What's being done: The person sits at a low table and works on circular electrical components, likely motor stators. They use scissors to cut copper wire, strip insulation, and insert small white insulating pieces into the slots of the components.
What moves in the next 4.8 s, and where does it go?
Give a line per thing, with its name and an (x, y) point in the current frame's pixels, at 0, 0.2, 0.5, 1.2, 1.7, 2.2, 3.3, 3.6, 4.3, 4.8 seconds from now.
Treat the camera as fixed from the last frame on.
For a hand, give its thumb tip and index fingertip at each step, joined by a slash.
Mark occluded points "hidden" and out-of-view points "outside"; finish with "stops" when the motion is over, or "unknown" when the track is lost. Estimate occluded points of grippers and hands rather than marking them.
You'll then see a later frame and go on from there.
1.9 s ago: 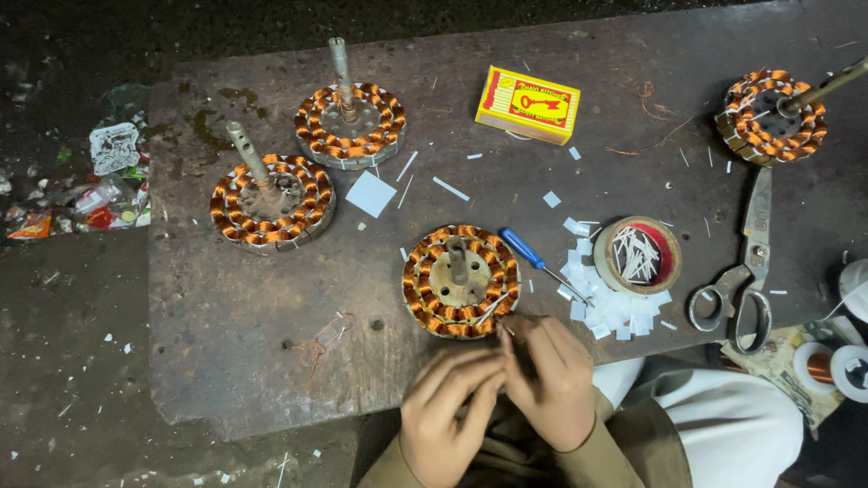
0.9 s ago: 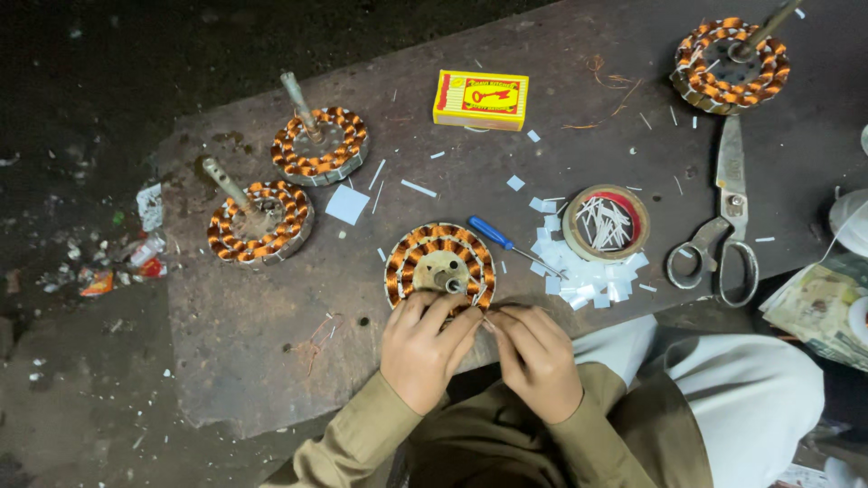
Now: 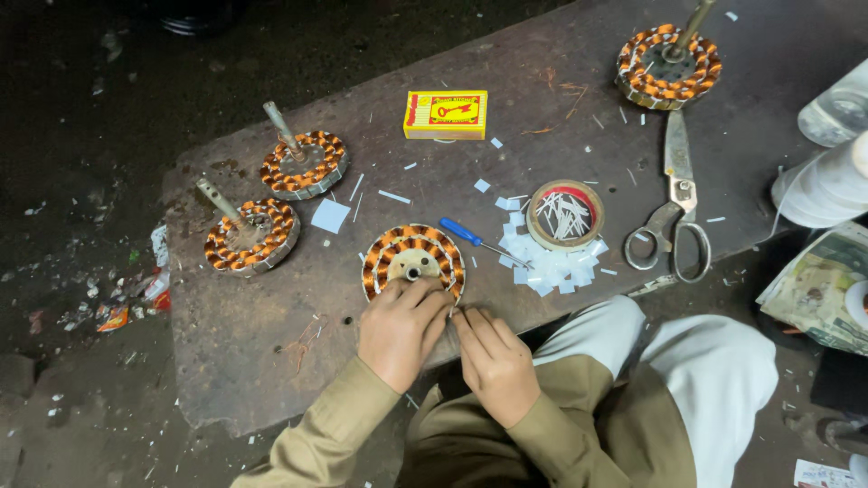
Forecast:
copper-wound motor stator: (414, 271) (414, 267) (415, 264) (419, 256) (430, 236) (443, 232) (452, 248) stops
left hand: (445, 313)/(448, 298) (445, 314)/(448, 297) (450, 311)/(451, 296) (451, 297)/(450, 291) (463, 269)/(455, 266) (478, 265)/(469, 257) (483, 293)/(484, 270) (476, 282)/(475, 262) (482, 269)/(476, 259) (480, 265)/(476, 258)
right hand: (465, 340)/(458, 311) (466, 336)/(461, 307) (475, 305)/(474, 295) (472, 292)/(472, 289) (479, 264)/(481, 260) (487, 256)/(491, 253) (499, 269)/(500, 258) (501, 275)/(501, 243) (514, 288)/(506, 253) (513, 286)/(506, 254)

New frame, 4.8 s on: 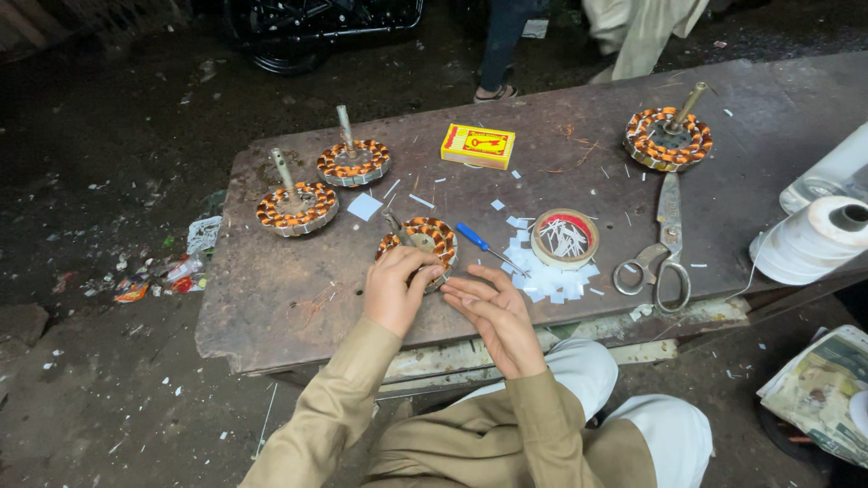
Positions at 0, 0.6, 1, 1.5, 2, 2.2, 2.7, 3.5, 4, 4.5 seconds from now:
small white insulating paper piece: hidden hidden hidden hidden (552, 312) (563, 307) (556, 329) (526, 378) (526, 383) (525, 388)
left hand: (437, 270)/(435, 263) (437, 275)/(433, 266) (452, 334)/(451, 323) (499, 363)/(496, 344) (513, 368)/(514, 345) (550, 360)/(551, 330) (546, 337)/(553, 315) (518, 370)/(532, 358) (515, 385)/(526, 370) (519, 385)/(528, 371)
right hand: (468, 300)/(469, 268) (472, 313)/(478, 286) (570, 323)/(565, 297) (563, 337)/(556, 300) (568, 328)/(560, 315) (573, 313)/(575, 301) (563, 339)/(577, 317) (522, 392)/(531, 378) (527, 394)/(538, 374) (535, 397)/(556, 380)

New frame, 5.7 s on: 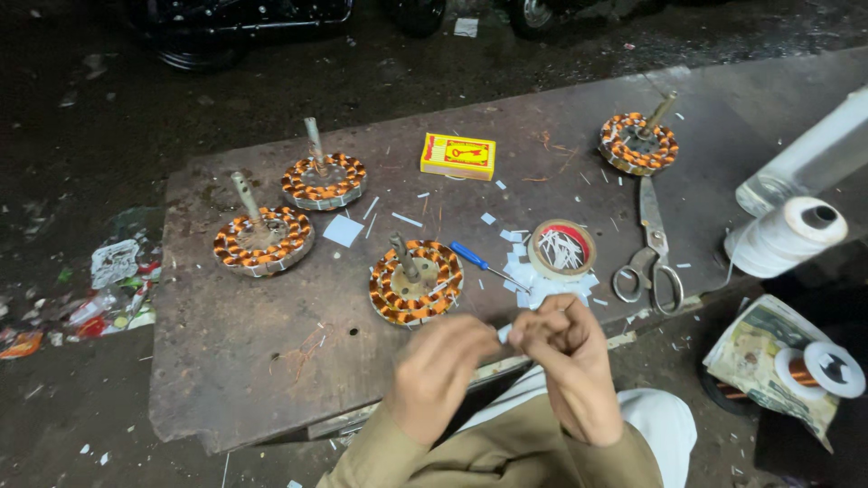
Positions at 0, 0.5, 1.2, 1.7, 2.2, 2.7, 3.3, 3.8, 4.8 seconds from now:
small white insulating paper piece: (505, 333) (469, 292) (473, 265) (455, 278) (454, 278) (451, 268) (449, 276) hidden hidden
left hand: (475, 350)/(483, 338) (433, 294)/(414, 271) (431, 263)/(428, 247) (432, 270)/(429, 250) (435, 259)/(437, 253) (422, 263)/(430, 255) (425, 274)/(431, 267) (430, 271)/(434, 264) (442, 310)/(450, 298)
right hand: (524, 337)/(541, 313) (481, 297)/(501, 285) (478, 269)/(502, 258) (464, 283)/(480, 265) (461, 281)/(478, 265) (460, 272)/(473, 260) (460, 281)/(471, 269) (455, 282)/(462, 269) (469, 303)/(477, 282)

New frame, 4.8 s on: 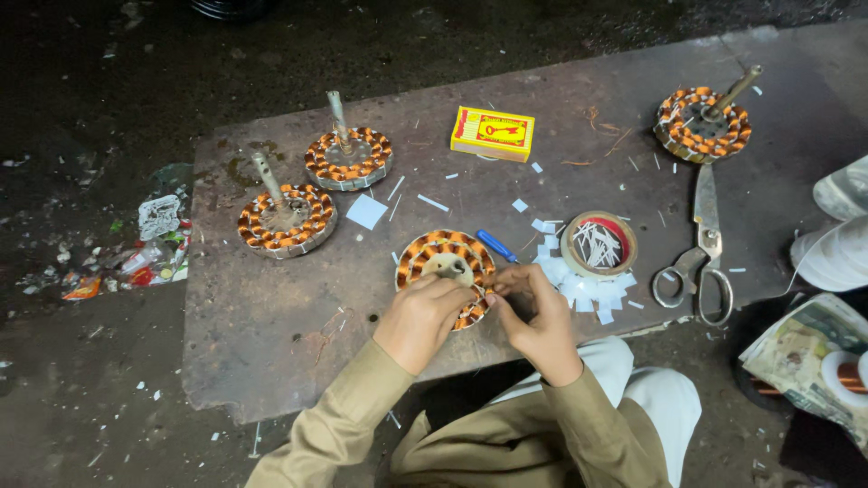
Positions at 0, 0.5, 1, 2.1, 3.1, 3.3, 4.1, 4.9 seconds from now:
left hand: (462, 307)/(472, 295) (464, 316)/(470, 310) (464, 311)/(467, 305) (462, 327)/(470, 310) (459, 302)/(445, 301) (454, 302)/(445, 296) (443, 291)/(442, 278) (449, 403)/(445, 387)
right hand: (492, 299)/(502, 278) (477, 313)/(498, 285) (475, 314)/(498, 288) (477, 308)/(498, 287) (477, 307)/(501, 284) (479, 309)/(500, 286) (471, 303)/(487, 270) (589, 353)/(614, 327)

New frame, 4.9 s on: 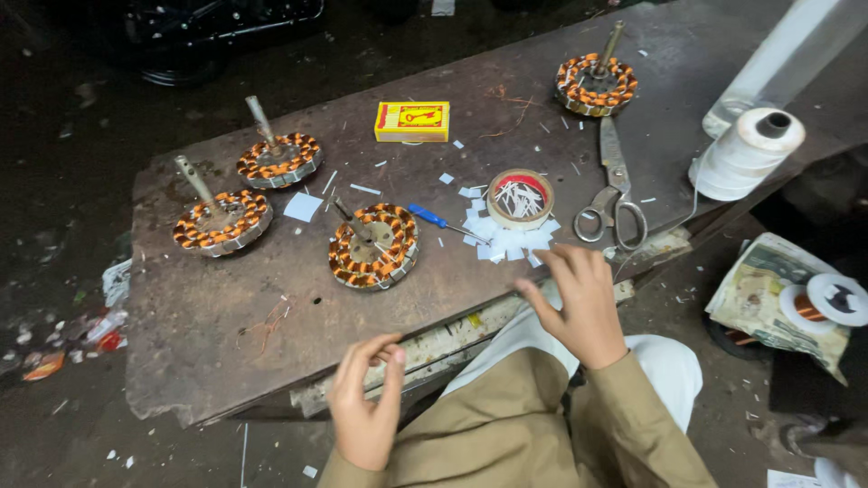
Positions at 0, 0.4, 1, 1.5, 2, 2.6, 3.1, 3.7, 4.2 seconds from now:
small white insulating paper piece: hidden (542, 268) (474, 333) (472, 345) (471, 351) (468, 352) (458, 350) (444, 332) (413, 249)
left hand: (398, 353)/(392, 338) (437, 359)/(435, 342) (464, 340)/(470, 319) (461, 358)/(470, 329) (462, 361)/(469, 341) (460, 355)/(466, 339) (452, 350)/(450, 340) (440, 338)/(454, 343) (381, 255)/(371, 237)
right hand: (526, 285)/(542, 254) (550, 282)/(546, 268) (481, 343)/(480, 324) (478, 361)/(479, 336) (481, 367)/(481, 350) (470, 365)/(474, 349) (468, 362)/(472, 349) (472, 363)/(442, 339) (421, 252)/(419, 242)

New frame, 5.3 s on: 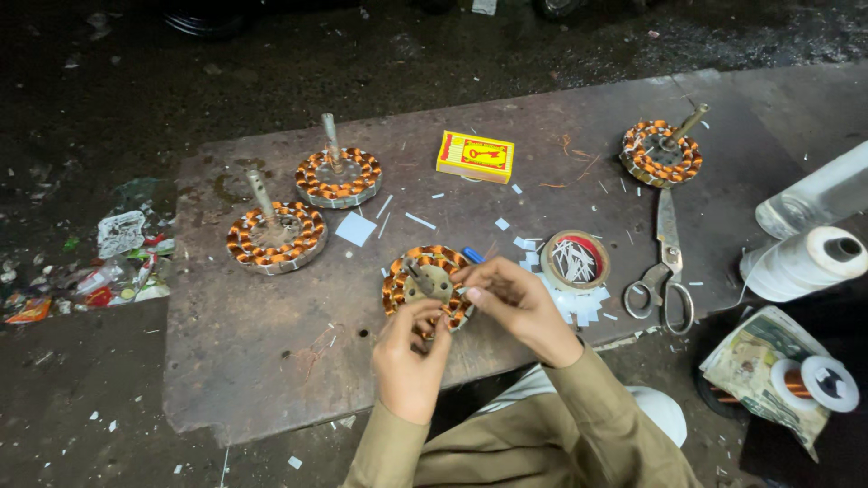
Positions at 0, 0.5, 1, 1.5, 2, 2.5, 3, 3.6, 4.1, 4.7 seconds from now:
small white insulating paper piece: (461, 290) (529, 296) (455, 320) (464, 306) hidden hidden hidden hidden hidden hidden
left hand: (445, 321)/(437, 306) (450, 339)/(444, 335) (441, 331)/(436, 325) (447, 317)/(442, 311) (444, 310)/(438, 304) (446, 307)/(440, 302) (461, 309)/(455, 302) (458, 315)/(455, 304) (453, 310)/(451, 299) (446, 307)/(442, 298)
right hand: (471, 294)/(468, 290) (542, 298)/(539, 289) (464, 317)/(464, 311) (476, 308)/(476, 300) (457, 318)/(454, 306) (454, 325)/(455, 308) (471, 325)/(476, 311) (471, 329)/(475, 317) (464, 319)/(462, 303) (465, 321)/(467, 311)

